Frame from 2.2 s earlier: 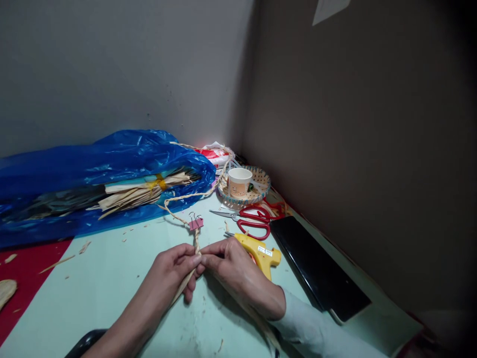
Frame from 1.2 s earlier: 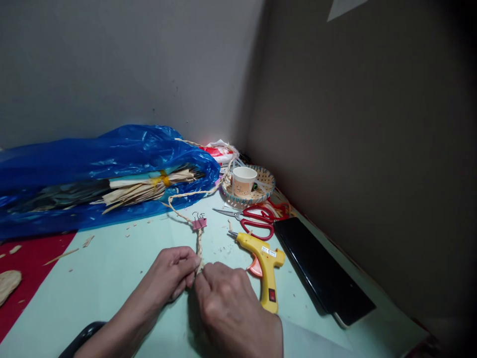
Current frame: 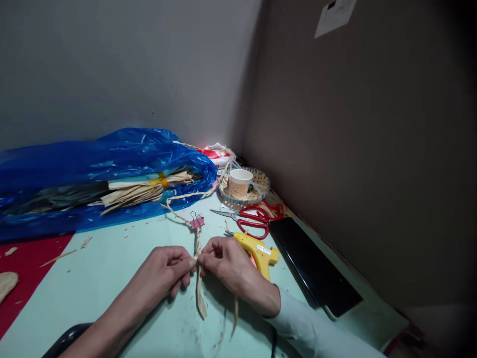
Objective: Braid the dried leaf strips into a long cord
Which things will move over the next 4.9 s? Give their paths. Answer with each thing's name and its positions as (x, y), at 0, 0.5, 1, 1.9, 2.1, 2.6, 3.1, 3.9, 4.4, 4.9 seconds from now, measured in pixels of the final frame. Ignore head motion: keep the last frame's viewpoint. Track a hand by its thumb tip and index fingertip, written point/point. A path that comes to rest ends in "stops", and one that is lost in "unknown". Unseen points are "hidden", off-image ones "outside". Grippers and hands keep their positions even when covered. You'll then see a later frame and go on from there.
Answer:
left hand: (198, 260)/(194, 275) (198, 267)/(200, 283) (189, 297)/(205, 285) (204, 259)/(195, 274) (201, 260)/(189, 273) (204, 261)/(194, 278) (203, 261)/(199, 279) (193, 277)/(193, 296) (198, 293)/(206, 287) (211, 260)/(199, 276)
right hand: (201, 257)/(200, 265) (205, 259)/(199, 271) (198, 261)/(196, 269) (205, 262)/(201, 276) (210, 263)/(210, 279) (206, 289)/(200, 293) (204, 266)/(205, 274) (205, 261)/(202, 273) (200, 264)/(201, 271) (202, 269)/(201, 271)

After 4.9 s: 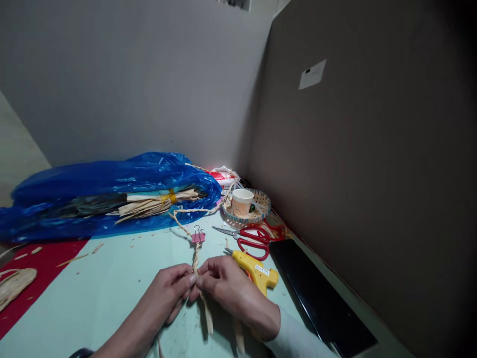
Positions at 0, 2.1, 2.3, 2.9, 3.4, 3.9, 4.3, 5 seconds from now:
wide dried leaf strip: hidden hidden (183, 198) (197, 195) (210, 260) (202, 270) (205, 275) (232, 239)
narrow dried leaf strip: hidden hidden hidden hidden (187, 245) (185, 256) (195, 272) (201, 277)
right hand: (197, 282)/(196, 285) (186, 198)/(185, 196) (189, 202)/(190, 196) (213, 196)/(210, 197) (212, 259)/(214, 250) (217, 298)/(213, 290) (220, 277)/(220, 286) (238, 237)/(238, 248)

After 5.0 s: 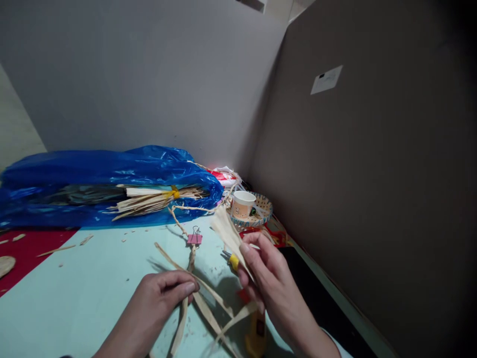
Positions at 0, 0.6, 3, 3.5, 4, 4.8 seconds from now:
wide dried leaf strip: (234, 242) (282, 228) (296, 250) stops
narrow dried leaf strip: (197, 280) (197, 282) (200, 294) (205, 334) (199, 340) (206, 347)
left hand: (197, 281)/(198, 293) (197, 282)/(199, 293) (199, 278)/(200, 273) (197, 277)/(199, 281) (196, 271)/(189, 257) (198, 277)/(182, 300)
right hand: (241, 239)/(240, 252) (298, 223)/(295, 216) (212, 339)/(203, 324) (199, 297)/(212, 319) (194, 287)/(197, 287) (194, 289)/(200, 301)

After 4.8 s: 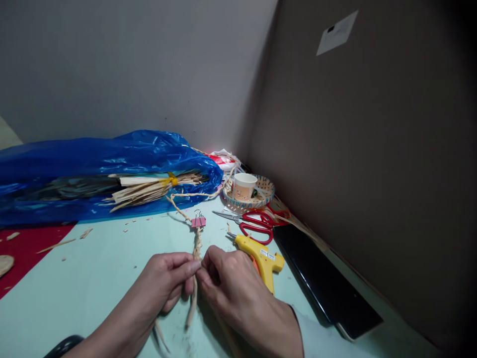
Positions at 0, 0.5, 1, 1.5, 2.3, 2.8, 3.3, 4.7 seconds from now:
braided leaf cord: (198, 245) (196, 246) (196, 244) (197, 245) (195, 254) (197, 252) (197, 252) (194, 257)
left hand: (205, 260)/(192, 282) (205, 262)/(195, 285) (204, 262)/(202, 276) (206, 262)/(200, 272) (190, 276)/(191, 298) (208, 311)/(217, 318) (209, 270)/(199, 286) (200, 280)/(201, 292)
right hand: (203, 271)/(210, 281) (212, 265)/(215, 280) (199, 299)/(189, 296) (199, 264)/(198, 277) (197, 267)/(198, 292) (198, 276)/(190, 296) (202, 273)/(191, 293) (204, 266)/(197, 275)

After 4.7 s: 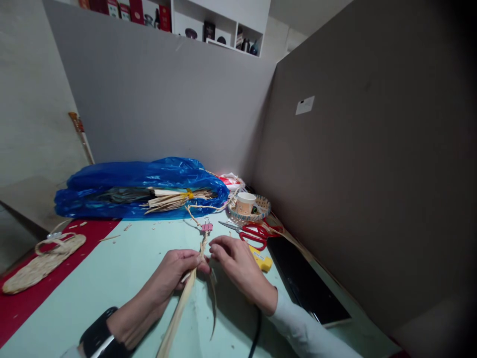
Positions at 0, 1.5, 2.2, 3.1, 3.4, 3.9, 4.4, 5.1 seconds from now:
left hand: (207, 259)/(206, 270) (201, 256)/(202, 272) (207, 283)/(212, 286) (205, 261)/(202, 275) (204, 263)/(197, 277) (208, 261)/(197, 276) (206, 257)/(197, 272) (204, 264)/(200, 286)
right hand: (210, 251)/(205, 258) (207, 261)/(213, 278) (203, 260)/(205, 277) (210, 268)/(210, 281) (212, 268)/(213, 279) (202, 284)/(198, 279) (208, 253)/(201, 260) (206, 263)/(207, 280)

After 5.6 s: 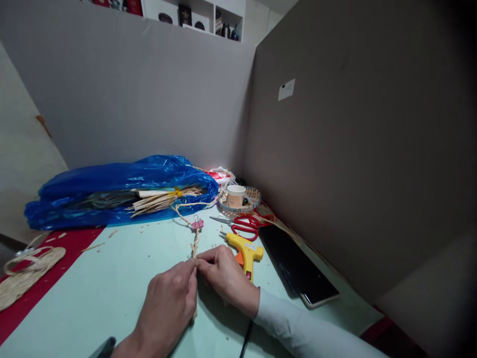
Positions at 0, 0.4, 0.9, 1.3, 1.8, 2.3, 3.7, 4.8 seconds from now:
left hand: (192, 270)/(196, 284) (193, 277)/(196, 286) (203, 258)/(194, 271) (198, 265)/(191, 276) (196, 266)/(192, 278) (196, 266)/(192, 272) (194, 271)/(190, 289) (198, 266)/(194, 278)
right hand: (198, 263)/(206, 279) (193, 263)/(196, 277) (197, 263)/(195, 278) (201, 267)/(207, 281) (192, 290)/(188, 290) (195, 282)/(195, 272) (195, 268)/(200, 285) (199, 269)/(199, 286)

